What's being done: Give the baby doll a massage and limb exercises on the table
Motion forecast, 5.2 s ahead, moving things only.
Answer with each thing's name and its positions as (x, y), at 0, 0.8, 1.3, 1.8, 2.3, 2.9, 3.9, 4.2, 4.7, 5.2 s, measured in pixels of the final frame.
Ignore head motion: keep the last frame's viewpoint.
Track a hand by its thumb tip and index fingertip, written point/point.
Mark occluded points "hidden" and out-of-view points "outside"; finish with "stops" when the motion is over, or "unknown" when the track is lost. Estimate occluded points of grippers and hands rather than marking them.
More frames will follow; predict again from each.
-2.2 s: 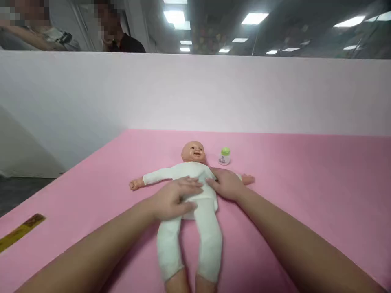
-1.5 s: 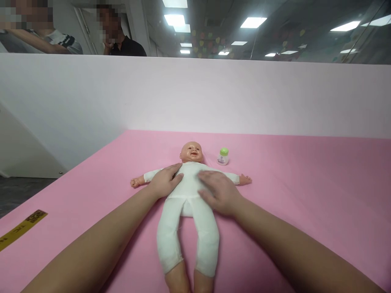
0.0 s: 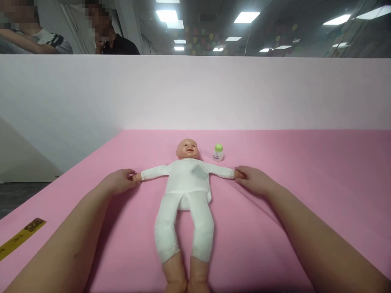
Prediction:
left hand: (139, 182)/(136, 177) (142, 167)/(141, 167) (141, 166)/(141, 166) (141, 168)/(141, 166) (141, 164)/(140, 166) (142, 169)/(141, 165) (144, 169)/(144, 166) (142, 165)/(144, 166) (143, 170)/(144, 166) (142, 165)/(142, 167)
right hand: (239, 182)/(239, 181) (239, 167)/(238, 166) (237, 169)/(236, 168) (240, 168)/(238, 167) (239, 169)/(239, 169) (239, 170)/(236, 167) (239, 176)/(236, 171) (238, 166)/(238, 171) (239, 170)/(236, 167) (239, 166)/(239, 172)

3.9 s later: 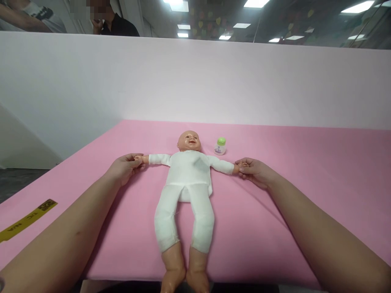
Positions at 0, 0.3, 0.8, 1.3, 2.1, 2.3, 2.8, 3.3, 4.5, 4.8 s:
left hand: (144, 160)/(145, 157) (142, 156)/(144, 157) (144, 161)/(144, 156) (143, 156)/(142, 158) (145, 159)/(143, 158) (143, 157)/(141, 159) (144, 161)/(144, 157) (143, 156)/(142, 159) (145, 150)/(146, 154) (163, 148)/(162, 150)
right hand: (240, 170)/(238, 165) (240, 160)/(239, 165) (241, 164)/(238, 161) (240, 160)/(240, 166) (240, 166)/(240, 164) (239, 163)/(242, 165) (240, 165)/(238, 162) (237, 164)/(241, 167) (238, 155)/(240, 157) (231, 147)/(232, 142)

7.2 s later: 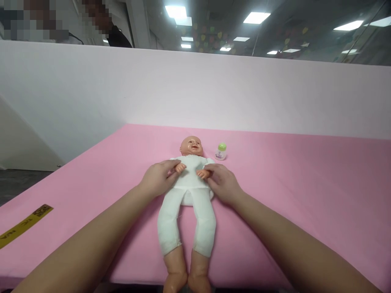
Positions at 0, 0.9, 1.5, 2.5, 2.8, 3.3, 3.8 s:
left hand: (181, 170)/(184, 167) (161, 153)/(159, 155) (182, 172)/(188, 169) (153, 153)/(152, 154) (171, 157)/(171, 155) (181, 171)/(185, 167) (152, 154)/(151, 154)
right hand: (208, 177)/(203, 170) (232, 157)/(240, 151) (207, 180)/(200, 179) (232, 158)/(240, 153) (214, 165)/(215, 154) (205, 176)/(199, 171) (233, 158)/(237, 155)

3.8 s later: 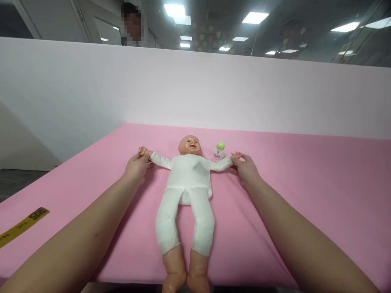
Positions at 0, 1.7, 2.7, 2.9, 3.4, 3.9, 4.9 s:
right hand: (231, 157)/(236, 154) (233, 156)/(236, 154) (204, 177)/(197, 174) (204, 175)/(198, 172) (231, 156)/(237, 152) unknown

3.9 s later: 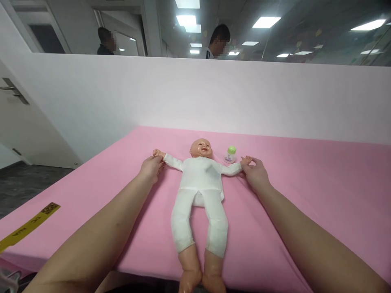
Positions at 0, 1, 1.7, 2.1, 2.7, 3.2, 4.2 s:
left hand: (163, 156)/(163, 156) (176, 163)/(179, 158) (166, 180)/(169, 168) (163, 172)/(160, 163) (187, 269)/(195, 246) (168, 264)/(182, 241) (152, 221)/(145, 205)

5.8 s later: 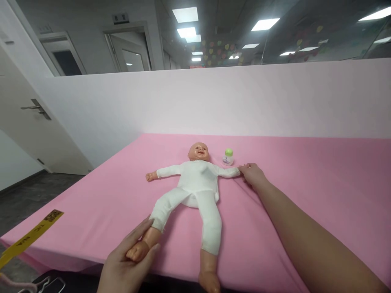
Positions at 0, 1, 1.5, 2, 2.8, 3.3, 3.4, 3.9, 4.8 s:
left hand: (157, 242)/(151, 221) (187, 179)/(183, 168) (163, 221)/(157, 201) (158, 240)/(154, 216) (185, 195)/(181, 179) (160, 243)/(157, 218) (158, 251)/(156, 226) (168, 220)/(166, 198) (179, 212)/(177, 191)

